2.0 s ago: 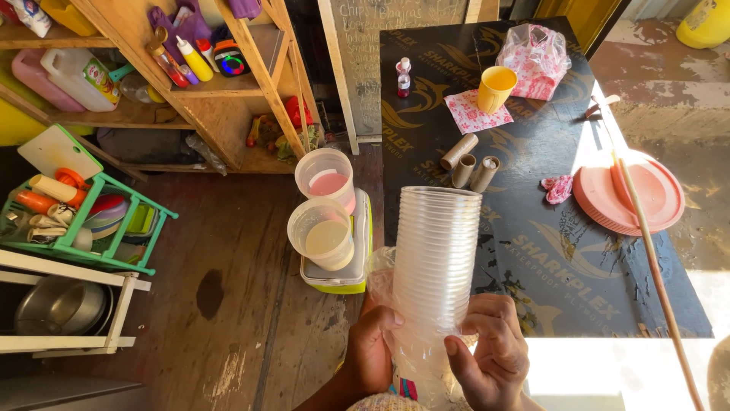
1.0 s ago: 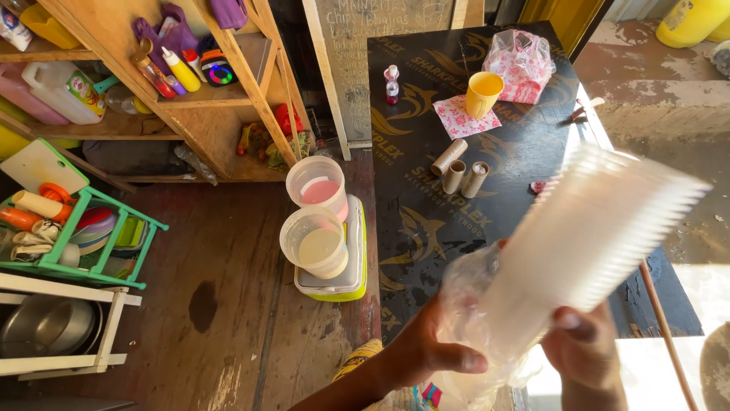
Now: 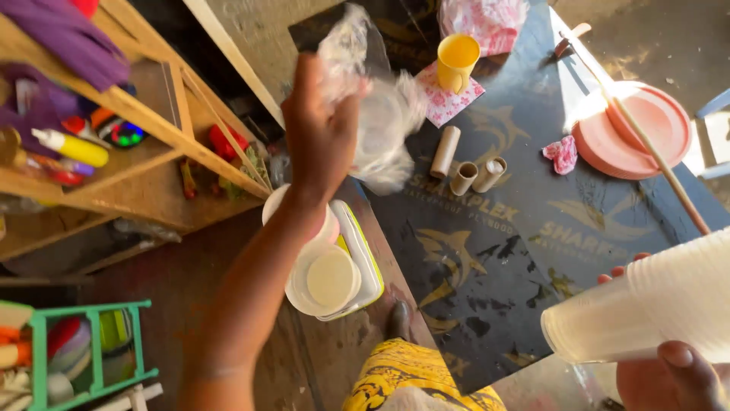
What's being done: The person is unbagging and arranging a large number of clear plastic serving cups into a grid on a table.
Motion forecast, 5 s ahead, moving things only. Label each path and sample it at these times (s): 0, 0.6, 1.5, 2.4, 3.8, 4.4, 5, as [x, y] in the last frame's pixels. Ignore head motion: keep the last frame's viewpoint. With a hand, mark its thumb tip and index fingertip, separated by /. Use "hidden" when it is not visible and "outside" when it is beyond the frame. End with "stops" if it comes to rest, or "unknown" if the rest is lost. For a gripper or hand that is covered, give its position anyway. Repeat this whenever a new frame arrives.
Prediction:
stack of clear plastic cups: [650, 303] [679, 268] [582, 260] [482, 335] hidden [566, 273] [590, 370]
clear plastic cup bag with blue label: [371, 108] [325, 197] [447, 284] [429, 363] [417, 57] stops
left hand: [343, 86]/[323, 92] [311, 185]/[319, 182] [420, 302]/[428, 299] [401, 359]/[397, 369] [429, 104]/[399, 71] [603, 313]/[536, 221] outside/[560, 304]
right hand: [668, 338]/[690, 242] [623, 328]/[663, 251] [566, 300]/[563, 239] [500, 364]/[432, 321] unknown

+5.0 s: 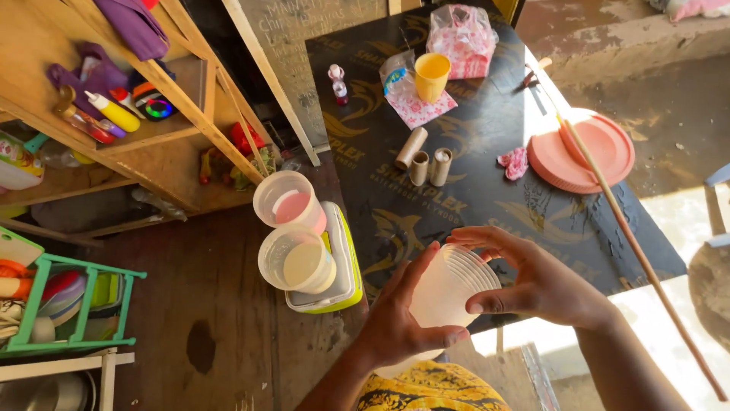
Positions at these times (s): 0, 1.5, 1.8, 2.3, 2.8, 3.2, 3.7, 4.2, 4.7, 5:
stack of clear plastic cups: [443, 297] [351, 309] [398, 294] [428, 309] [448, 309] [365, 281] [374, 268] [347, 271] [348, 285] [363, 284]
clear plastic cup: hidden [493, 205] [499, 210] [499, 210] [499, 210] [499, 210] [499, 210] [499, 210] [450, 207] [473, 210]
left hand: [460, 334]/[435, 246] [366, 353]/[321, 265] [409, 346]/[389, 248] [429, 362]/[427, 264] [451, 356]/[441, 264] [388, 326]/[338, 242] [389, 295]/[341, 235] [375, 308]/[312, 248] [376, 324]/[313, 256] [381, 329]/[326, 257]
right hand: [470, 308]/[450, 236] [472, 216]/[508, 167] [435, 300]/[418, 217] [455, 318]/[448, 250] [476, 348]/[462, 262] [549, 217]/[572, 181] [530, 222]/[550, 207] [456, 236]/[467, 194] [464, 233]/[466, 190] [475, 228]/[469, 190]

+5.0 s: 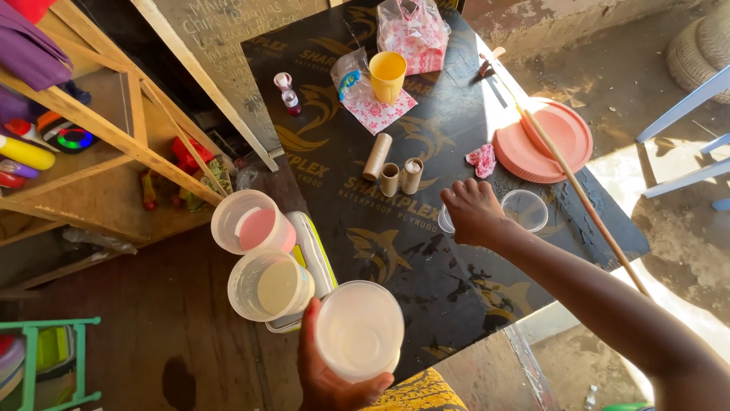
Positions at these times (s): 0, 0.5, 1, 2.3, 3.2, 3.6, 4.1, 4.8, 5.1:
stack of clear plastic cups: [359, 331] [389, 327] [390, 353] [378, 360] [312, 345] [339, 342] [356, 340] [311, 338] [345, 351]
clear plastic cup: hidden hidden [418, 341] [482, 266] stops
clear plastic cup: hidden hidden hidden hidden hidden hidden [386, 316] [420, 287] [416, 296]
left hand: [387, 379]/[312, 306] [409, 366]/[362, 287] [410, 389]/[376, 310] [393, 399]/[362, 312] [333, 374]/[287, 308] [360, 376]/[308, 299] [379, 373]/[339, 296] [334, 367]/[284, 300] [364, 381]/[320, 303]
right hand: [456, 234]/[446, 196] [404, 372]/[380, 259] [420, 393]/[396, 299] [379, 409]/[379, 298] [399, 263]/[413, 214] [371, 305]/[377, 243] [384, 362]/[383, 279] [408, 312]/[424, 257] [353, 392]/[349, 296]

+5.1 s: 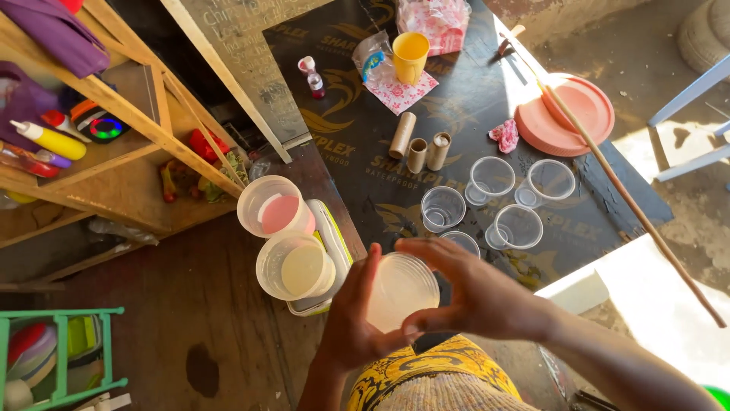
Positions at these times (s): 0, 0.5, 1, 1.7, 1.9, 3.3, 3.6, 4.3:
stack of clear plastic cups: [399, 292] [394, 292] [338, 310] [356, 293] [386, 281] [421, 309] [437, 306] [409, 293]
clear plastic cup: hidden hidden [371, 213] [390, 195] stops
left hand: [416, 323]/[373, 250] [418, 318]/[378, 256] [366, 325]/[316, 280] [383, 317]/[332, 262] [404, 308]/[366, 246] [447, 345]/[398, 270] [453, 342]/[421, 266] [436, 321]/[395, 254]
right hand: [413, 324]/[400, 243] [400, 312]/[382, 259] [376, 206]/[373, 177] [353, 237]/[362, 208] [374, 309]/[367, 244] [527, 238]/[556, 202] [435, 347]/[430, 263] [472, 263]/[478, 195]

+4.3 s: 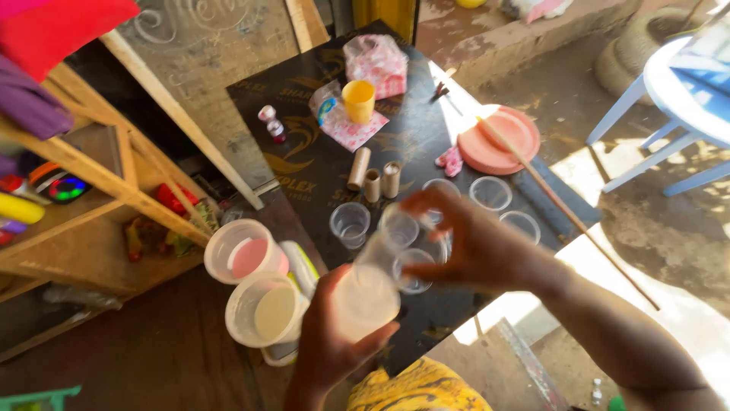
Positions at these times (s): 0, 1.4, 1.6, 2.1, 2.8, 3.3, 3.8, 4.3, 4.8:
stack of clear plastic cups: [364, 304] [387, 307] [364, 307] [339, 305] [396, 298] [342, 326] [326, 326] [372, 309] [364, 321]
clear plastic cup: [397, 245] [429, 164] stops
clear plastic cup: hidden [397, 296] [446, 219] [522, 193] stops
clear plastic cup: hidden hidden hidden hidden hidden [440, 154] [468, 163] stops
left hand: [391, 327]/[348, 269] [406, 334]/[365, 271] [390, 329]/[348, 275] [374, 325]/[319, 276] [422, 333]/[370, 264] [376, 345]/[322, 293] [365, 339]/[292, 298] [405, 333]/[341, 274] [394, 346]/[340, 283]
right hand: [411, 265]/[410, 205] [397, 323]/[380, 259] [469, 233]/[478, 173] [508, 194]/[536, 172] [426, 306]/[406, 233] [445, 168]/[470, 122] [453, 167]/[483, 134] [409, 263]/[403, 204] [419, 313]/[421, 247]

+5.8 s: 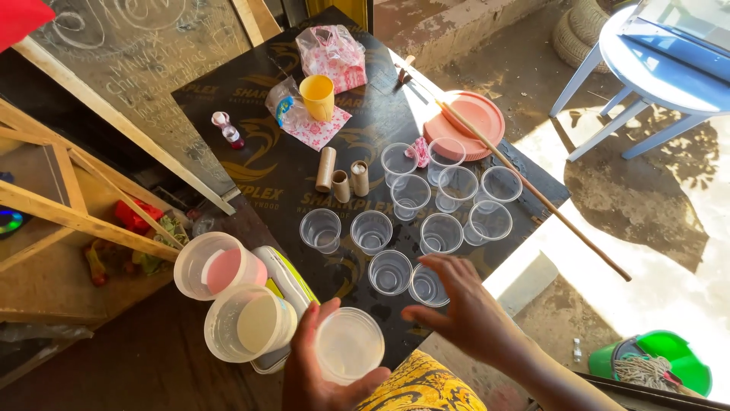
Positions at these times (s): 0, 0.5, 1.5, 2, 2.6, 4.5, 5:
stack of clear plastic cups: [348, 345] [349, 347] [296, 361] [325, 325] [350, 307] [314, 315] [353, 296]
clear plastic cup: hidden [368, 326] [358, 193] stops
clear plastic cup: hidden hidden hidden hidden hidden [377, 141] [353, 144]
left hand: [384, 375]/[313, 307] [382, 371]/[317, 304] [335, 375]/[253, 327] [366, 353]/[281, 292] [389, 364]/[317, 274] [313, 312]/[288, 306] [379, 327]/[322, 268]
right hand: [403, 320]/[418, 263] [361, 363]/[348, 292] [341, 200]/[364, 163] [318, 364]/[311, 284] [349, 346]/[342, 278] [361, 144]/[385, 111] [368, 320]/[342, 249]

